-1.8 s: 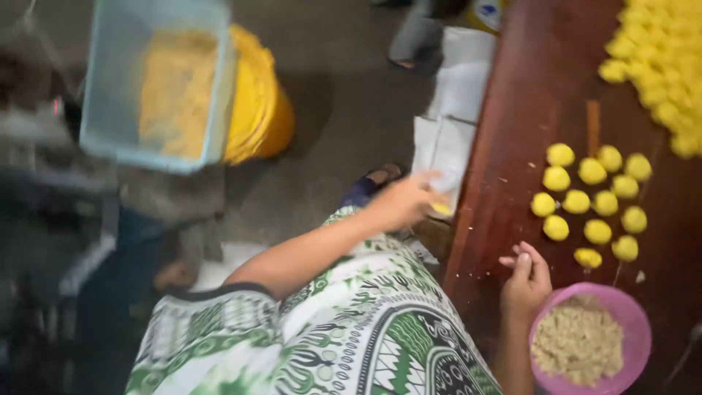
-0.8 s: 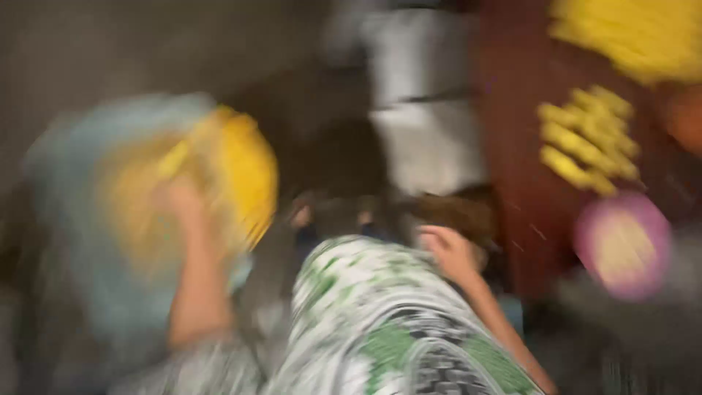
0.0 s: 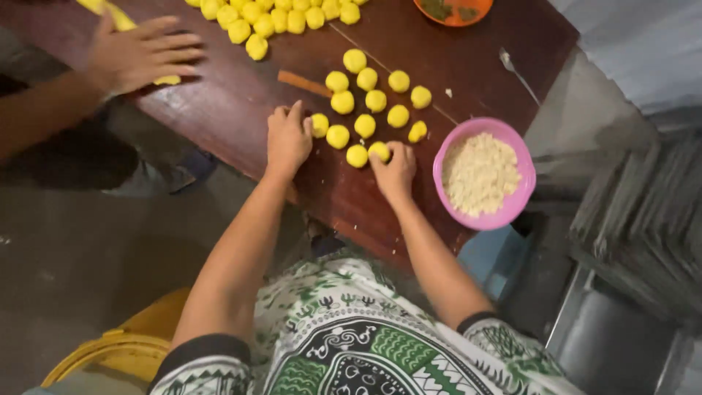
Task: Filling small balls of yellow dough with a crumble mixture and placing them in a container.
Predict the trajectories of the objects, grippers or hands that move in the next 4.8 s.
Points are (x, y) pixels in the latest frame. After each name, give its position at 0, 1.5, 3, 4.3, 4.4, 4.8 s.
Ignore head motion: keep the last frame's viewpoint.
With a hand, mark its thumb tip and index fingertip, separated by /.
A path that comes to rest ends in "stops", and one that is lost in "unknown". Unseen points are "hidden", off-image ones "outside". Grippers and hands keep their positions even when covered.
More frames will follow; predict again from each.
pair of yellow dough balls: (327, 131) outside outside outside stops
pair of yellow dough balls: (369, 154) (184, 356) outside stops
left hand: (309, 122)/(302, 104) outside/(124, 394) outside (163, 314)/(151, 309) (169, 306)/(153, 299) (151, 310)/(148, 304)
right hand: (375, 152)/(387, 145) (198, 323)/(184, 317) (294, 273)/(294, 268) (398, 239)/(397, 229) (400, 232)/(398, 224) (395, 240)/(396, 230)

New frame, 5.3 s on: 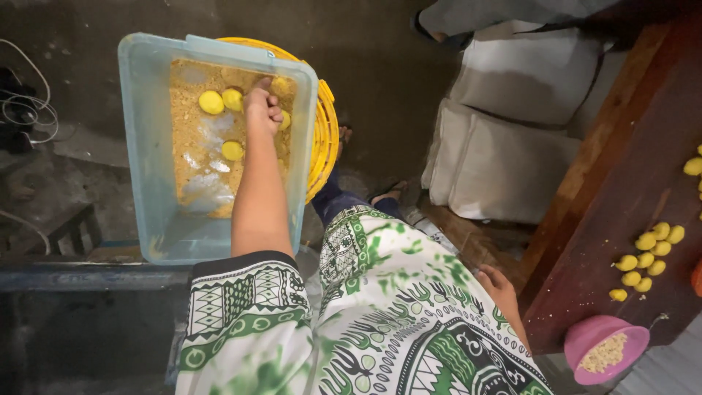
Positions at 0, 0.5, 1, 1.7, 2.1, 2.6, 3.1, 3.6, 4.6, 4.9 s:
left hand: (266, 94)/(267, 78) (273, 87)/(268, 90) (281, 88)/(282, 87) (327, 129)/(330, 123) (258, 124)/(256, 132) (278, 120)/(274, 110) (265, 122)/(264, 123) (275, 125)/(278, 125) (499, 170)/(502, 176) (588, 171)/(583, 187)
right hand: (480, 274)/(481, 269) (471, 292)/(474, 288) (454, 302)/(454, 299) (445, 296)/(445, 291) (439, 302)/(440, 298) (447, 313)/(447, 309) (436, 317)/(435, 315) (420, 309)/(418, 304) (402, 315)/(400, 313) (427, 299)/(426, 297)

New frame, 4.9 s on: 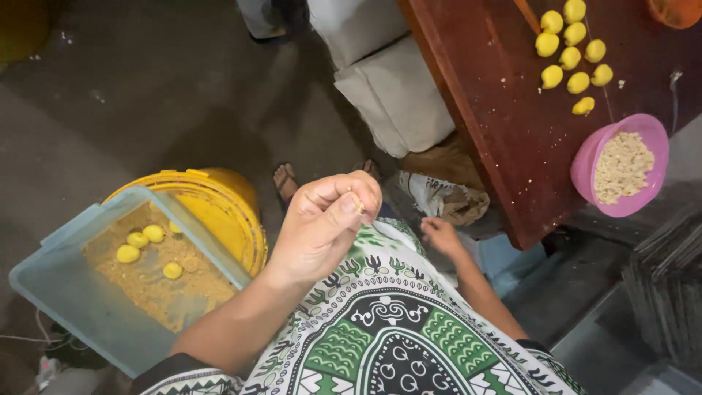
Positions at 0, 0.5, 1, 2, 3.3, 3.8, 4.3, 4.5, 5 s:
pair of yellow dough balls: (550, 33) (550, 33) outside outside (212, 304) (221, 263) hidden hidden hidden
pair of yellow dough balls: (560, 67) (560, 67) outside outside (244, 214) (169, 212) stops
pair of yellow dough balls: (575, 22) (575, 22) (575, 22) (575, 22) (575, 22) (575, 22) (575, 22) (575, 22) outside
pair of yellow dough balls: (587, 67) (587, 67) (587, 67) (587, 67) (587, 67) (587, 67) (587, 67) outside outside
left hand: (353, 202)/(368, 207) (493, 73)/(497, 54) outside outside (216, 274)/(211, 274) (219, 254)/(208, 251) (329, 118)/(325, 93) (507, 25)/outside outside
right hand: (422, 224)/(422, 220) (533, 58)/(527, 51) (554, 14)/(565, 6) (542, 1)/outside (200, 254)/(214, 244) (272, 214)/(268, 205) (579, 62)/(581, 55) (623, 35)/(625, 27) (605, 42)/(614, 33)

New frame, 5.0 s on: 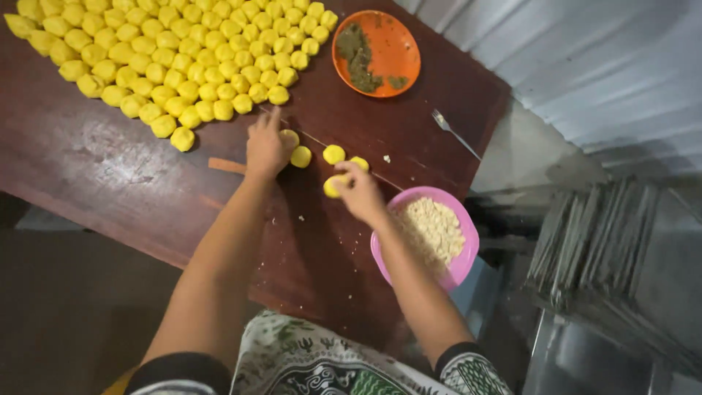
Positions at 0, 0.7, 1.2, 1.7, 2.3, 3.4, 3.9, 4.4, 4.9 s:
pair of yellow dough balls: (294, 148) (294, 192) outside outside outside hidden hidden outside outside
pair of yellow dough balls: (333, 176) (321, 187) outside outside stops
yellow dough ball: (359, 165) (359, 165) (359, 165) (359, 165) (359, 165) (407, 189) (436, 222) outside outside
small yellow dough piece: (368, 213) (368, 213) (368, 213) (368, 213) (368, 213) (368, 213) (359, 242) outside outside
left hand: (290, 139)/(284, 118) (301, 193)/(288, 181) outside outside outside (360, 257)/(368, 234) (360, 245)/(363, 234) outside outside
right hand: (334, 182)/(340, 171) (337, 165)/(332, 158) outside outside outside (405, 188)/(406, 172) (439, 216)/(422, 207) outside outside

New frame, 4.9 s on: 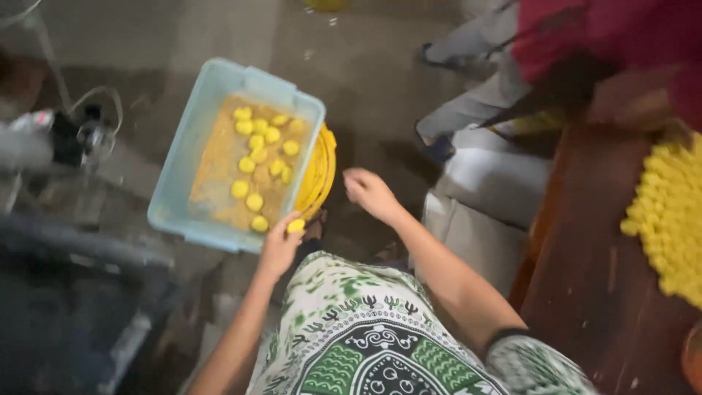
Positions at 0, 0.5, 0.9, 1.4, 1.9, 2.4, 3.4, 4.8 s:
small yellow dough piece: (295, 226) (487, 243) (554, 338) (552, 343) (556, 371) outside outside outside
left hand: (297, 225)/(301, 213) (468, 250)/(487, 242) (526, 324)/(561, 331) (529, 335)/(541, 327) (545, 391)/(573, 386) outside (583, 388)/(583, 382) outside
right hand: (351, 181)/(347, 177) (440, 327)/(437, 320) (454, 385)/(454, 375) outside outside outside outside outside

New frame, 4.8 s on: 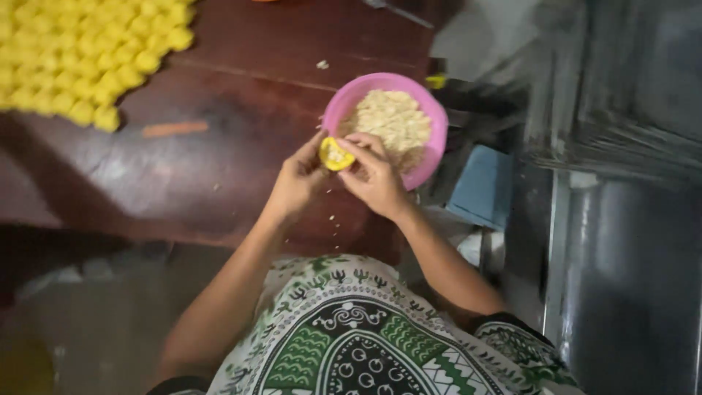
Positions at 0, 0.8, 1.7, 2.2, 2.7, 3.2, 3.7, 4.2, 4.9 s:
small yellow dough piece: (337, 154) (270, 197) (273, 184) (243, 126) (216, 106) stops
yellow dough ball: hidden hidden hidden hidden (62, 38) (177, 169) (193, 173) (207, 176) (217, 178)
left hand: (326, 163)/(324, 135) (256, 212)/(251, 178) (262, 188)/(262, 175) (235, 140)/(237, 121) (92, 50)/(81, 29) (179, 187)/(185, 169) (190, 157)/(168, 131) (226, 122)/(201, 90) (219, 172)/(212, 165)
right hand: (341, 172)/(339, 142) (272, 204)/(269, 184) (279, 188)/(280, 186) (294, 197)/(289, 190) (293, 204)/(290, 196) (294, 204)/(291, 197) (298, 211)/(294, 204) (330, 187)/(329, 180) (354, 115)/(352, 109)

